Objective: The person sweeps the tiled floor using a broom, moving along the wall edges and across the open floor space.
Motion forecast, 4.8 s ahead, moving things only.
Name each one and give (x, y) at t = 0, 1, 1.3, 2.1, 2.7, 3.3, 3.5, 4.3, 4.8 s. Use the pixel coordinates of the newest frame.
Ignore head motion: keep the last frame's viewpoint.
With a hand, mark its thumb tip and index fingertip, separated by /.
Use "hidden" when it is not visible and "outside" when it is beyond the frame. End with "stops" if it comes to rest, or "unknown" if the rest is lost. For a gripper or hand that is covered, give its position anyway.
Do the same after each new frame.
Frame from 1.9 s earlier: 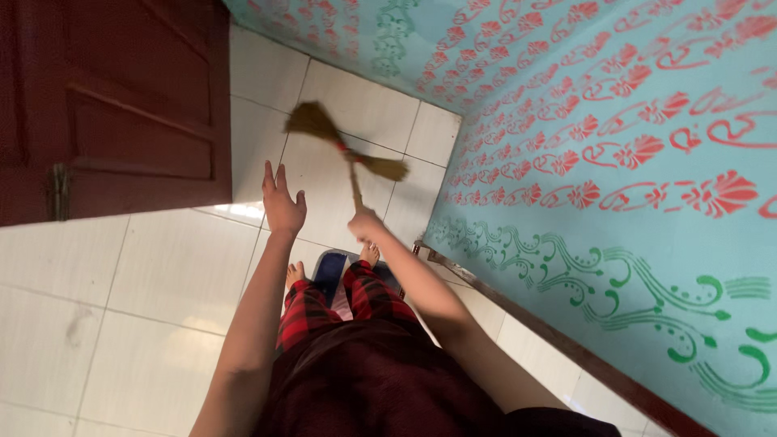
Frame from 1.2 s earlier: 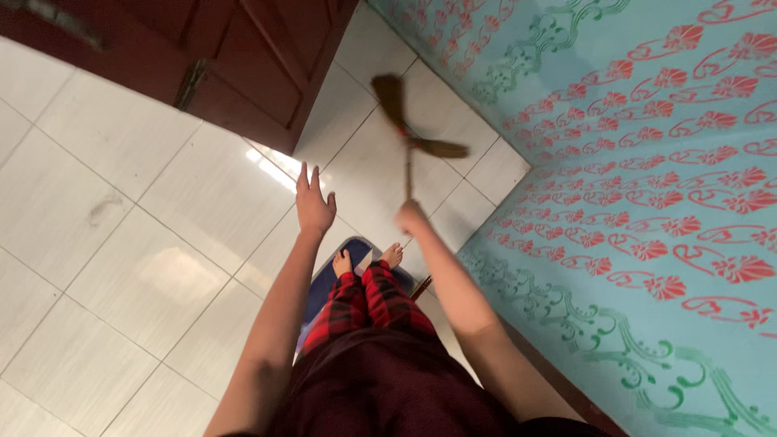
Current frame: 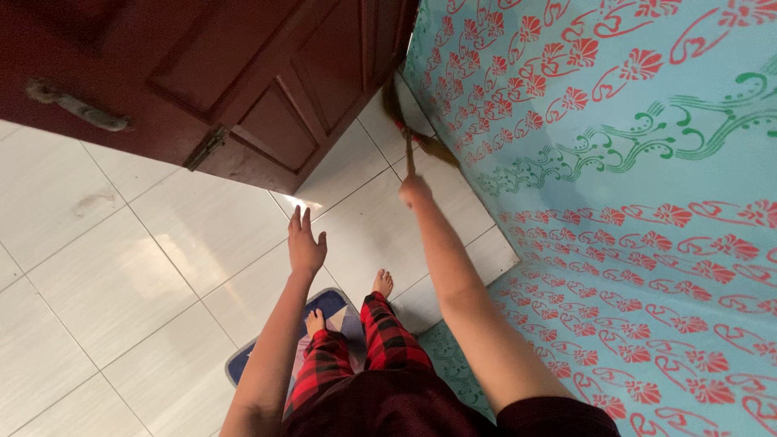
straw broom with wooden handle: (407, 134) (350, 287) (350, 309) (160, 274) (76, 177) (15, 374) (76, 343) outside outside
left hand: (322, 234)/(307, 207) (271, 339)/(253, 314) (240, 372)/(218, 350) (119, 335)/(88, 316) (55, 360)/(16, 358) (49, 352)/(2, 361) (49, 371)/(8, 385) (1, 423)/outside outside
right hand: (409, 193)/(412, 190) (390, 364)/(390, 363) (330, 369)/(333, 372) (206, 324)/(210, 326) (148, 249)/(156, 253) (125, 323)/(131, 325) (138, 300)/(145, 303) (45, 359)/(51, 354) outside

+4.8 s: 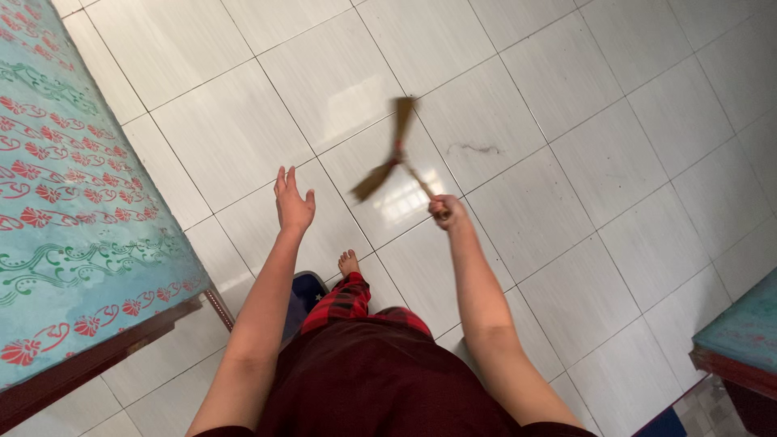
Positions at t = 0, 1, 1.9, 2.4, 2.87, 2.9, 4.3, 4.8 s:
straw broom with wooden handle: (401, 158) (338, 74) outside outside outside outside outside outside
left hand: (312, 192)/(293, 167) (314, 89)/(292, 64) (238, 17)/outside outside outside outside outside outside
right hand: (427, 195)/(432, 199) (395, 106)/(392, 106) (275, 51)/(280, 53) (357, 23)/(359, 24) outside outside outside outside

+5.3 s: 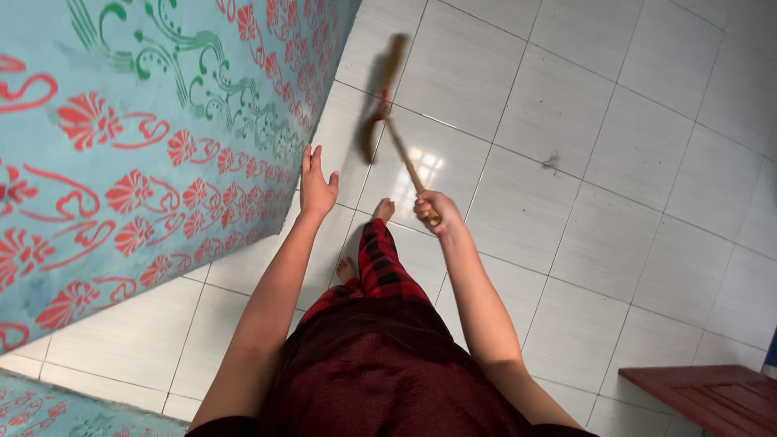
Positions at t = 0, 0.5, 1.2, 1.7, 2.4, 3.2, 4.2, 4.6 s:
straw broom with wooden handle: (385, 113) (362, 99) outside outside outside outside outside outside
left hand: (336, 175)/(318, 148) (348, 126)/(331, 101) (368, 38)/(356, 4) (355, 6)/outside outside outside outside outside
right hand: (418, 195)/(423, 198) (421, 136)/(423, 138) (452, 77)/(457, 83) (401, 36)/(405, 38) (472, 16)/(471, 20) outside outside outside

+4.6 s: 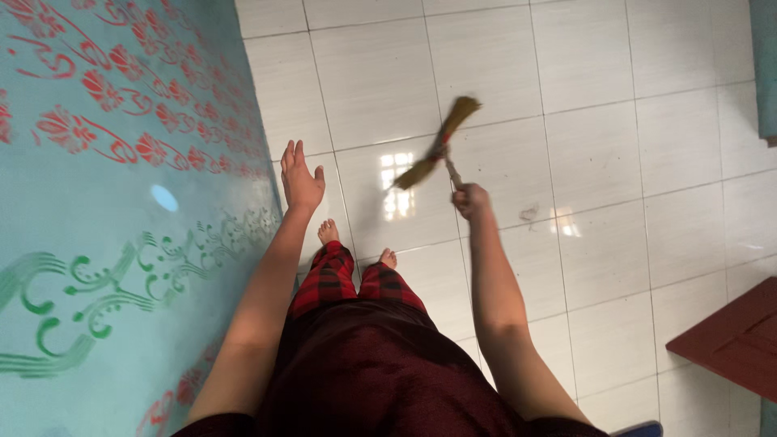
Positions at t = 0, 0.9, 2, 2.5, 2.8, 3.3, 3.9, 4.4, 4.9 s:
straw broom with wooden handle: (444, 151) (323, 249) (355, 275) (549, 287) (460, 242) (448, 240) (310, 194) (337, 161) (395, 51)
left hand: (319, 168)/(299, 141) (317, 240)/(291, 224) (367, 298)/(353, 275) (385, 311)/(371, 290) (380, 310)/(363, 290) (351, 284)/(333, 263) (296, 256)/(270, 240) (289, 204)/(264, 185) (290, 143)/(265, 118)
right hand: (452, 183)/(452, 186) (369, 272)/(367, 274) (395, 327)/(394, 326) (487, 319)/(484, 325) (461, 326)/(462, 324) (445, 297)/(445, 301) (386, 254)/(388, 258) (404, 187)/(408, 188) (405, 143)/(405, 146)

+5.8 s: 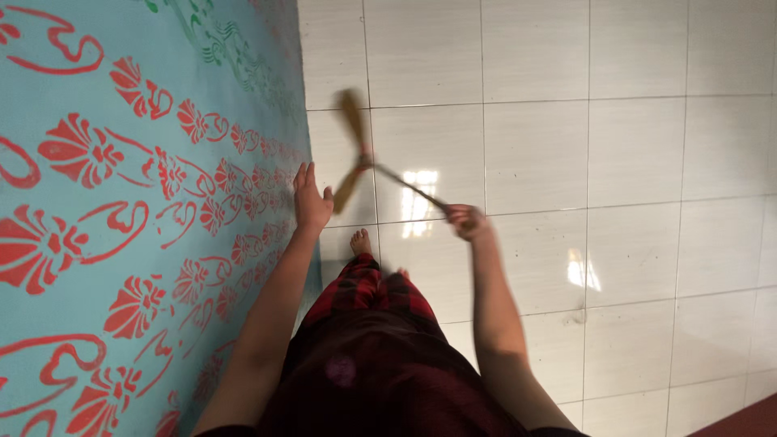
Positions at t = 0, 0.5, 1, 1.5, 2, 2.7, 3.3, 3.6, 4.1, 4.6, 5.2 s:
straw broom with wooden handle: (368, 163) (442, 92) (323, 120) (502, 125) (354, 155) (496, 149) (360, 69) (325, 61) (469, 24) outside outside
left hand: (329, 189)/(311, 163) (331, 153)/(311, 126) (317, 146)/(295, 124) (340, 156)/(321, 130) (334, 185)/(312, 164) (362, 192)/(342, 169) (348, 138)/(327, 115) (320, 90)/(298, 64) (325, 28)/outside outside outside
right hand: (448, 204)/(446, 204) (445, 193)/(446, 192) (378, 149)/(381, 150) (464, 178)/(464, 179) (437, 230)/(441, 233) (520, 192)/(512, 194) (434, 144)/(441, 147) (367, 101)/(367, 103) (468, 65)/(470, 65) (420, 28)/(425, 30) outside

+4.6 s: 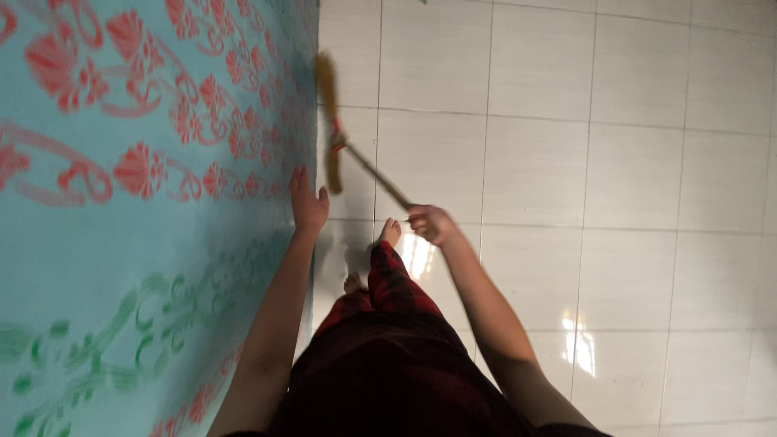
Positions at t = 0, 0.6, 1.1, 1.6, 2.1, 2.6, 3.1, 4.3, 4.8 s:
straw broom with wooden handle: (340, 141) (400, 104) (453, 28) (319, 1) (437, 5) outside outside (539, 24) outside
left hand: (324, 188)/(304, 166) (318, 127)/(296, 103) (340, 70)/(319, 45) (296, 27)/(274, 1) outside outside outside outside outside
right hand: (410, 210)/(415, 212) (460, 142)/(462, 143) (443, 126)/(443, 130) (351, 53)/(354, 55) (465, 54)/(468, 55) (417, 10)/(416, 11) outside (499, 61)/(495, 60) outside

